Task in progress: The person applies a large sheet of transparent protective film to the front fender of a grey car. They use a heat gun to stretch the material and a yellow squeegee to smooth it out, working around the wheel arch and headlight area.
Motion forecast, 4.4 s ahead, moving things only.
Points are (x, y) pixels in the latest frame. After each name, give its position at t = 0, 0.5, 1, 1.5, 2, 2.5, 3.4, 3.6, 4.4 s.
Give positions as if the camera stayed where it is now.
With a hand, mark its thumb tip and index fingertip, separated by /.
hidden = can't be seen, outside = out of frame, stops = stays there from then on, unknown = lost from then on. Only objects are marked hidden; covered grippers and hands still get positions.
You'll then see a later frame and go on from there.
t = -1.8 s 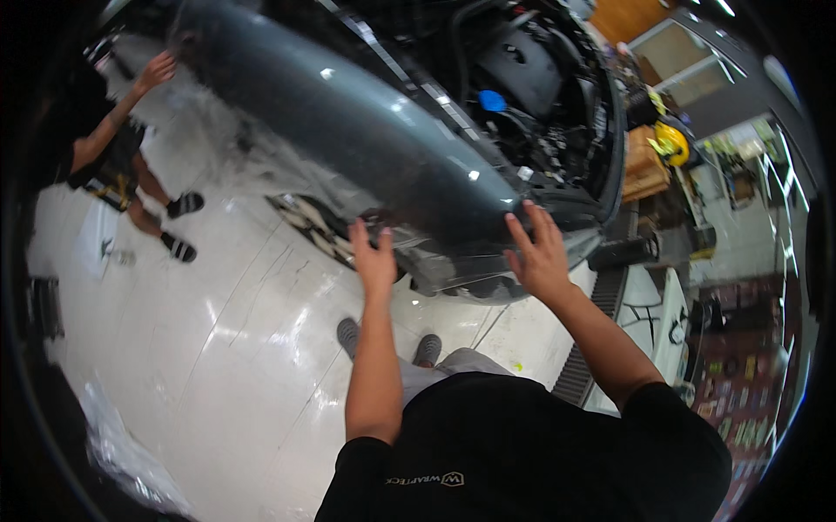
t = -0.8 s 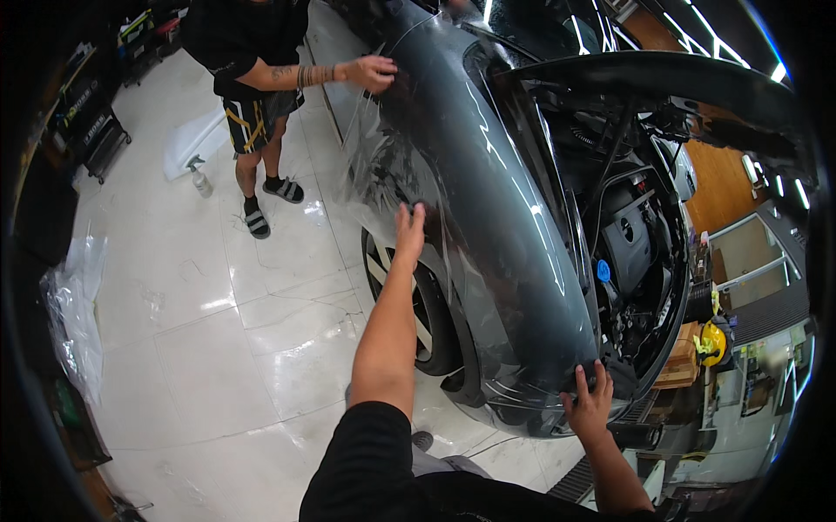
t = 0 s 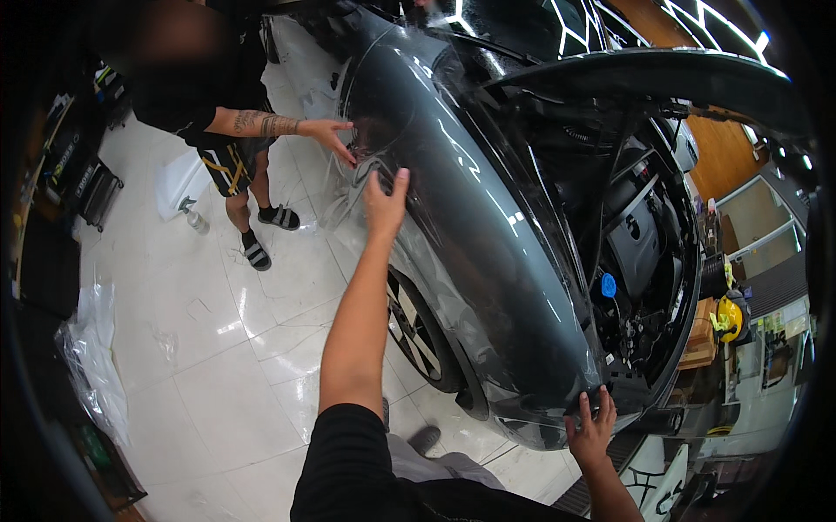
transparent protective film sheet: (468, 248) (457, 204) (457, 200) (464, 188) (469, 250) (507, 311) (508, 305) (504, 304) (492, 297)
left hand: (403, 170)/(371, 162) (418, 81)/(384, 69) unknown
right hand: (572, 421)/(585, 395) (569, 430)/(583, 405) (569, 434)/(585, 404) (572, 429)/(589, 400) (576, 424)/(593, 397) (573, 416)/(583, 396) (600, 398)/(605, 392) (598, 399)/(604, 394) (606, 398)/(607, 400)

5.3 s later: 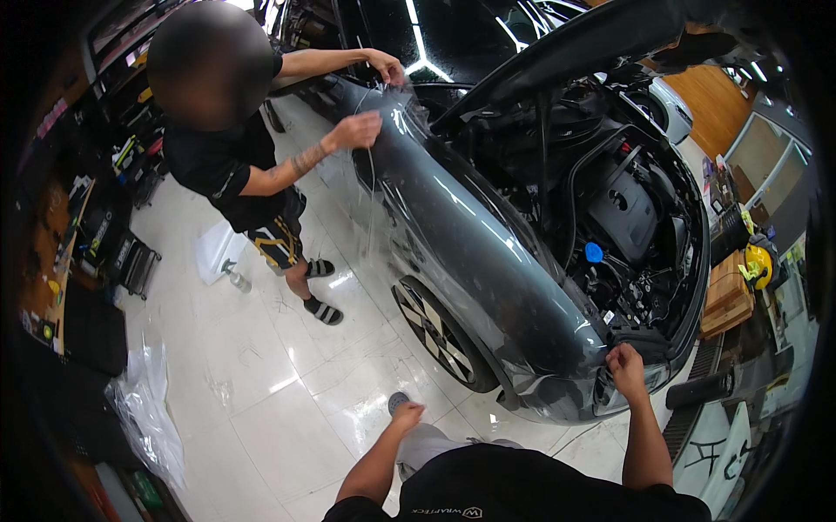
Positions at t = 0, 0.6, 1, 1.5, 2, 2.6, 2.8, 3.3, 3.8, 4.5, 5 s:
transparent protective film sheet: (464, 254) (469, 270) (495, 294) (495, 294) (495, 294) hidden hidden hidden hidden hidden hidden
left hand: (424, 406)/(422, 408) (400, 394)/(397, 398) (426, 489)/(425, 496) (433, 503)/(432, 507) (493, 514)/(479, 517) (635, 445)/(620, 433) (653, 418)/(639, 409) (693, 327)/(684, 323) (698, 279)/(689, 279) (682, 237)/(676, 240) (677, 215)/(672, 218)
right hand: (610, 357)/(612, 358) (610, 357)/(614, 354) (613, 370)/(620, 354) (587, 491)/(589, 483) (604, 489)/(604, 487) (634, 488)/(632, 490) (648, 473)/(646, 475) (662, 435)/(658, 437) (716, 309)/(714, 311) (703, 274)/(703, 276) (695, 228)/(694, 230)

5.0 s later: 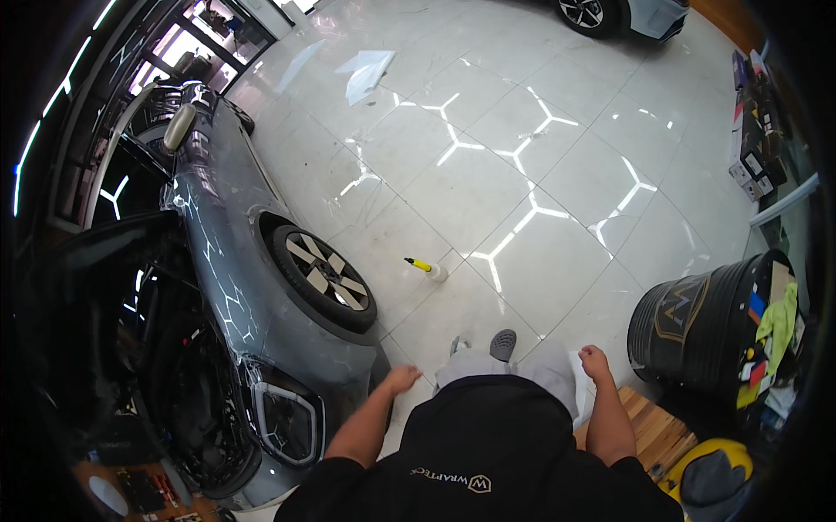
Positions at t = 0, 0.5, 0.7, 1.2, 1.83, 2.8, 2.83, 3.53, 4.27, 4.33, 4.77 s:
left hand: (416, 377)/(410, 375) (463, 315)/(454, 325) (498, 317)/(492, 332) (479, 176)/(472, 187) (576, 180)/(573, 194) (570, 179)/(566, 185) (570, 180)/(566, 185) (579, 175)/(573, 181) (561, 199)/(559, 203) (559, 199)/(557, 203) (520, 190)/(521, 196)
right hand: (579, 353)/(580, 351) (623, 288)/(624, 292) (631, 174)/(631, 175) (598, 152)/(598, 155) (536, 84)/(536, 84) (547, 96)/(549, 98) (547, 97)/(549, 99) (545, 94)/(547, 96) (507, 112)/(507, 114) (501, 116)/(501, 118) (475, 123)/(476, 122)

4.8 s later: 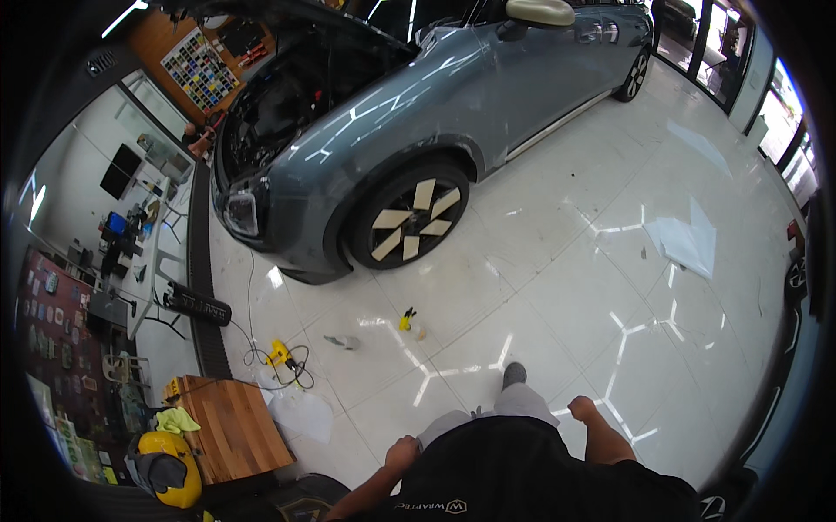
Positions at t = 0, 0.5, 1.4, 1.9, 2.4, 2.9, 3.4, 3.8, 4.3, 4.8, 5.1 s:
transparent protective film sheet: (379, 128) (379, 128) (379, 128) (379, 128) (379, 128) (437, 136) (437, 125) (442, 123) (448, 122) (376, 159) (376, 159)
left hand: (418, 449)/(416, 447) (442, 390)/(441, 386) (488, 300)/(485, 302) (497, 304)/(496, 310) (479, 247)/(471, 250) (482, 176)/(472, 177) (489, 185)/(488, 186) (506, 192)/(506, 191) (515, 194)/(515, 195) (462, 230)/(455, 230) (421, 284)/(417, 286)
right hand: (565, 408)/(570, 409) (558, 294)/(561, 296) (581, 216)/(580, 216) (561, 217)/(562, 218) (548, 190)/(549, 192) (503, 162)/(506, 157) (515, 169)/(514, 167) (529, 174)/(530, 171) (533, 177)/(535, 174) (520, 175)/(522, 174) (539, 194)/(538, 191)

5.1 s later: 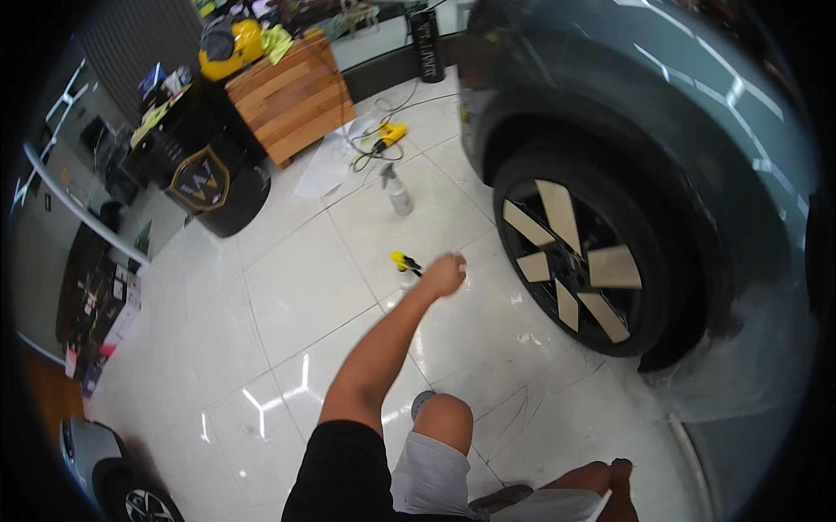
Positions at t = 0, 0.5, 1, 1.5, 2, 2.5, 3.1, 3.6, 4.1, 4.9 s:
transparent protective film sheet: (738, 209) (738, 209) (738, 209) (738, 209) (738, 209) (738, 209) (738, 209) (738, 209) (738, 209) (703, 285)
black and yellow spray wand with hose: hidden (281, 10) (281, 10) (283, 9) (298, 3) outside hidden hidden hidden (620, 460)
left hand: (463, 279)/(462, 275) (289, 425)/(291, 426) (225, 304)/(228, 306) (228, 239)/(232, 245) (254, 121)/(258, 126) outside (309, 234)/(346, 245) (520, 471)/(522, 465) outside (636, 380)/(634, 375)
right hand: (607, 468)/(611, 467) (461, 312)/(470, 313) (368, 163)/(378, 165) (317, 50)/(326, 48) (316, 36)/(320, 40) (286, 1)/outside unknown

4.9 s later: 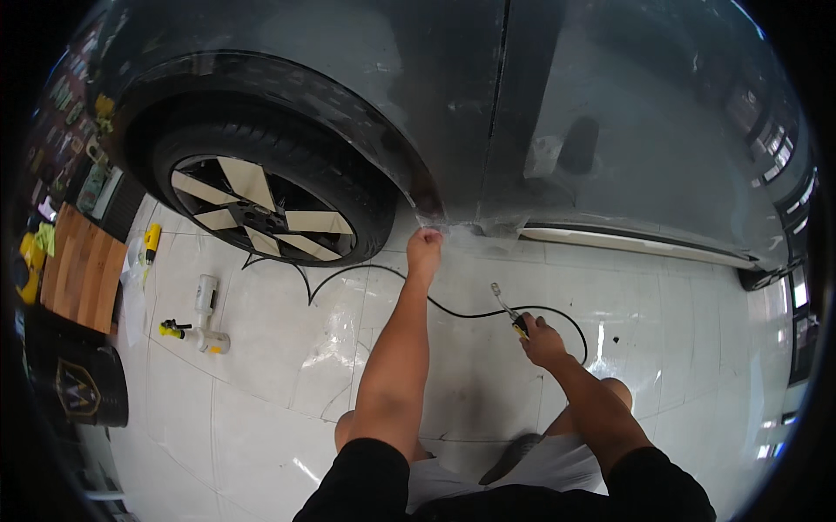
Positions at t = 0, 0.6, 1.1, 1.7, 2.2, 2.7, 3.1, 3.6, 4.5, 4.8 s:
transparent protective film sheet: (418, 91) (422, 172) (412, 156) (400, 141) (399, 147) (383, 116) (421, 126) (466, 103) (447, 84) (449, 85)
black and yellow spray wand with hose: (516, 320) (493, 263) (474, 254) (486, 245) (480, 261) (505, 320) (485, 386) stops
left hand: (442, 235)/(438, 232) (459, 409)/(465, 408) (451, 413)/(455, 416) (423, 415)/(423, 421) (422, 419)/(422, 424) (435, 328)/(437, 329) (444, 311)/(447, 313) (454, 275)/(453, 280) (467, 267)/(469, 269) (475, 267)/(475, 272)
right hand: (525, 341)/(527, 319) (498, 274)/(498, 246) (487, 263)/(484, 234) (499, 258)/(497, 232) (497, 275)/(496, 249) (516, 336)/(516, 315) (500, 266)/(498, 251) (527, 263)/(535, 268) (545, 256)/(544, 259) (551, 253)/(555, 261)

